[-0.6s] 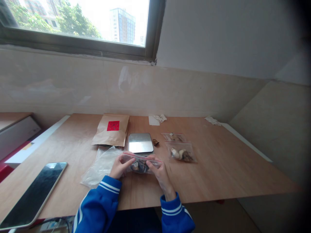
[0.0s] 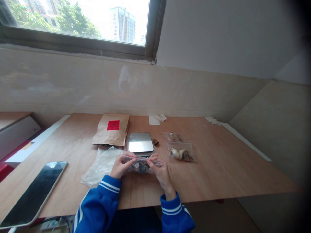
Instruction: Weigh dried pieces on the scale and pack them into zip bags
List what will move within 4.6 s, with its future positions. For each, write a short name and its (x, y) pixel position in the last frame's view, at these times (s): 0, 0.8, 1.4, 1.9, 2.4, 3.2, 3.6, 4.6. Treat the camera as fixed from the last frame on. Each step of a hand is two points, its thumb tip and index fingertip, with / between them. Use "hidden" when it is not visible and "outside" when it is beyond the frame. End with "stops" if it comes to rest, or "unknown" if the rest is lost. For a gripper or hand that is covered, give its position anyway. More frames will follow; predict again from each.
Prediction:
filled zip bag of dark dried pieces: (140, 166) (140, 169) (140, 169) (140, 169) (141, 170) (139, 169) (139, 170) (181, 157)
left hand: (136, 160)/(136, 159) (139, 162)/(137, 163) (139, 162)/(139, 162) (139, 162)/(137, 164) (140, 164)/(141, 163) (128, 152)/(136, 159) (121, 150)/(136, 160) (120, 158)/(119, 151)
right hand: (149, 161)/(148, 162) (145, 164)/(143, 161) (145, 162)/(143, 163) (143, 163)/(142, 161) (144, 164)/(144, 163) (154, 158)/(143, 159) (159, 158)/(144, 161) (177, 154)/(183, 148)

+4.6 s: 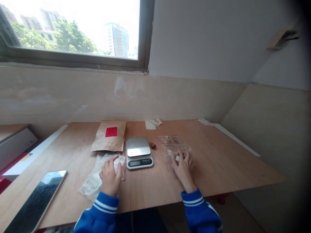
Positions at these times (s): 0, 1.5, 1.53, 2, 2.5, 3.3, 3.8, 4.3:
flat dark dried piece: hidden hidden hidden hidden hidden (117, 161) (135, 147) (132, 148)
left hand: (119, 163)/(118, 156) (101, 146)/(101, 143) (101, 147)/(102, 143) (107, 149)/(108, 145) (108, 148)/(109, 146) (108, 148)/(109, 145) (105, 147)/(106, 144) (106, 147)/(106, 144)
right hand: (173, 156)/(179, 149) (127, 152)/(122, 149) (122, 156)/(115, 152) unknown

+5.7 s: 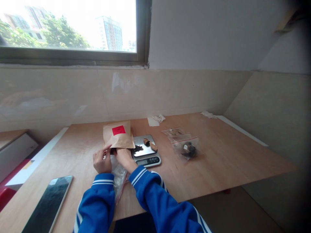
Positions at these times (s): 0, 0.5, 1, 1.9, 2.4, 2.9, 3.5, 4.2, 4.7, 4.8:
tan dried piece: hidden hidden hidden (122, 162) (122, 162) (129, 158) (137, 153) stops
black dried piece: hidden hidden hidden hidden hidden hidden hidden hidden (119, 159) (128, 159)
right hand: (113, 149)/(115, 141) (116, 156)/(114, 153) (122, 156)/(117, 157) (149, 151)/(143, 149) (148, 148)/(144, 145) (121, 168)/(114, 167) (142, 155)/(134, 153) (117, 163)/(114, 152) (122, 164)/(113, 158) (130, 164)/(124, 158)

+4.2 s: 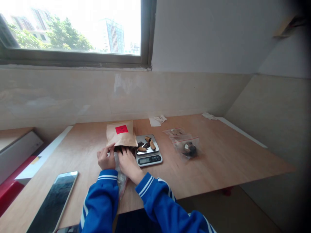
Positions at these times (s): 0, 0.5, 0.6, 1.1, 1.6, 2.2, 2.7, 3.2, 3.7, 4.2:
black dried piece: hidden (122, 156) (132, 156) (157, 144) stops
dark and tan dried piece: hidden hidden hidden hidden hidden hidden hidden hidden (121, 159) (145, 146)
right hand: (120, 160)/(117, 149) (125, 161)/(117, 155) (134, 161)/(128, 155) (158, 147)/(156, 140) (159, 146)/(153, 140) (134, 157)/(125, 152) (116, 148)/(114, 146) (119, 152)/(118, 150) (126, 157)/(122, 156) (149, 144)/(146, 142)

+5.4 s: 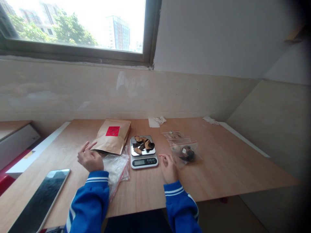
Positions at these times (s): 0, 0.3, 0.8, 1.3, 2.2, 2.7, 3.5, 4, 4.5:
clear zip bag with red seal: (117, 172) (117, 172) (113, 175) (131, 170) (119, 149) (118, 152) stops
dark and tan dried piece: (138, 139) (138, 139) (138, 139) (138, 139) (138, 139) (137, 139) (162, 156) (162, 159) (162, 160)
left hand: (94, 152)/(97, 144) (111, 161)/(120, 157) (117, 187)/(117, 182) (129, 178)/(129, 170) (109, 151)/(108, 154) (108, 155)/(109, 155) stops
right hand: (163, 157)/(159, 156) (165, 159)/(161, 158) (164, 158)/(160, 158) (139, 173)/(138, 168) (149, 159)/(145, 157) (136, 143)/(136, 142) (166, 155)/(165, 156) (168, 160)/(166, 159) (167, 159)/(165, 159)

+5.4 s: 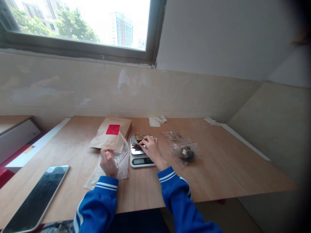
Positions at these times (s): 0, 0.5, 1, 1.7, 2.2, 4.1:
right hand: (141, 146)/(140, 145) (143, 148)/(141, 147) (124, 162)/(122, 161) (139, 157)/(135, 154) (140, 155)/(137, 150) (145, 142)/(143, 142)

